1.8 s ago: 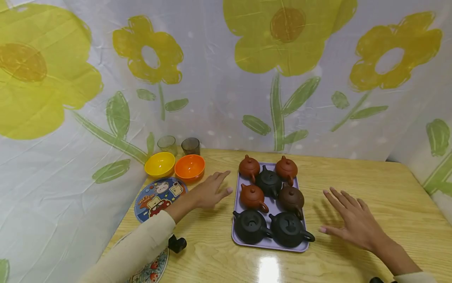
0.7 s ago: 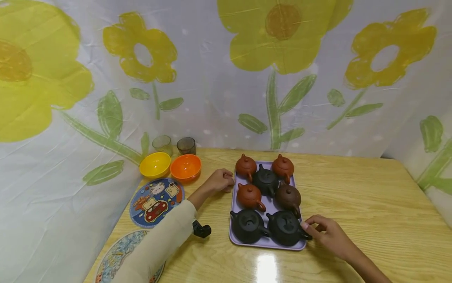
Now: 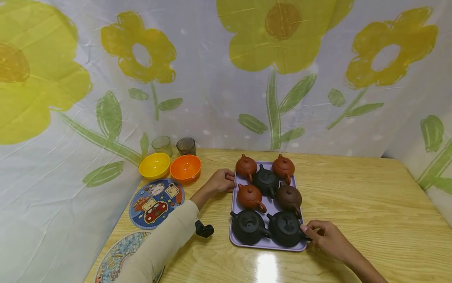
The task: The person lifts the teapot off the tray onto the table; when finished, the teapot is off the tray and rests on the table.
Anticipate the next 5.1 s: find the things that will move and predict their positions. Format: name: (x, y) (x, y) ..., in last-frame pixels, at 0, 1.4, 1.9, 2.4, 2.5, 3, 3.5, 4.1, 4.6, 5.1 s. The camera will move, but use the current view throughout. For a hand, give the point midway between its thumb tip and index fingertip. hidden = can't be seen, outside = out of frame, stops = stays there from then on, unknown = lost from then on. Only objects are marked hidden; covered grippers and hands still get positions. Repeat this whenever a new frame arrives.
flat black teapot: (285, 228) (287, 230) (289, 229) (302, 216) (305, 211) (312, 189) (314, 173) (310, 166) stops
right hand: (295, 230) (297, 234) (300, 231) (316, 216) (319, 211) (323, 189) (322, 173) (315, 166) (314, 161) (314, 161)

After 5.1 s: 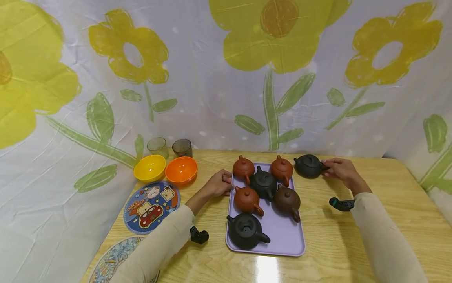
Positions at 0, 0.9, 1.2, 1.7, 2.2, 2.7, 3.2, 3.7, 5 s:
right hand: (314, 162) (326, 165) (319, 175) (301, 193) (293, 209) (286, 211) (284, 213) (285, 214) (294, 216)

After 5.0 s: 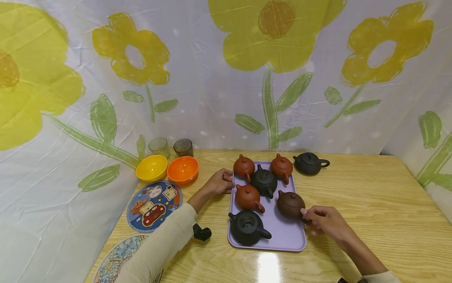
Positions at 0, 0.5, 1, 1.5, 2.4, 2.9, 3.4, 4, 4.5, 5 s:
dark brown teapot: (290, 204) (295, 200) (305, 195) (308, 197) (314, 186) stops
right hand: (294, 213) (300, 209) (311, 202) (316, 199) (321, 185) (321, 184) (320, 184) (330, 181) (310, 197) (273, 225)

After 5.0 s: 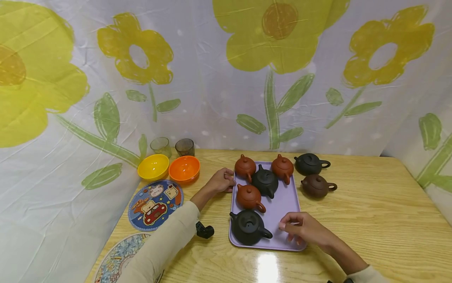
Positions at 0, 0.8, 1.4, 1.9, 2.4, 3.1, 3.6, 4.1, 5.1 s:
large black teapot: (248, 227) (248, 227) (249, 228) (255, 229) (271, 229) (300, 221) (316, 214) (321, 213) (322, 214)
right hand: (274, 224) (258, 231) (258, 231) (267, 233) (286, 233) (316, 222) (331, 215) (336, 214) (334, 213)

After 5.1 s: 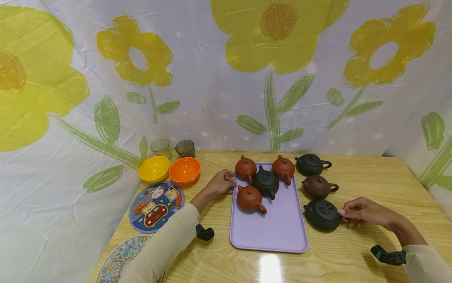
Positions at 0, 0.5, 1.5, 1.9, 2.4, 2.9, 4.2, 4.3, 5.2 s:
red clay teapot: (249, 198) (249, 198) (249, 198) (249, 198) (251, 201) (253, 204) (298, 239) (302, 240) (329, 250)
right hand: (336, 214) (337, 198) (267, 208) (255, 208) (254, 208) (259, 211) (312, 242) (315, 243) (342, 251)

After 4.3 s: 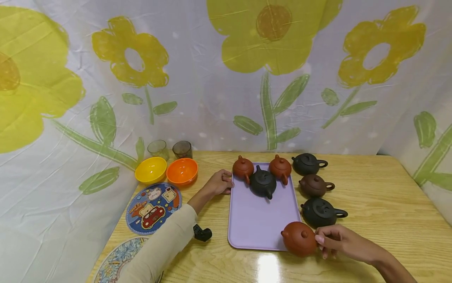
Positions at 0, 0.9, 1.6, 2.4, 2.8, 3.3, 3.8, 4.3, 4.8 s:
red clay teapot: (299, 239) (326, 248) stops
right hand: (312, 241) (338, 248) (338, 242) (286, 191) (267, 186) (262, 193) (260, 193) (264, 188) (274, 188)

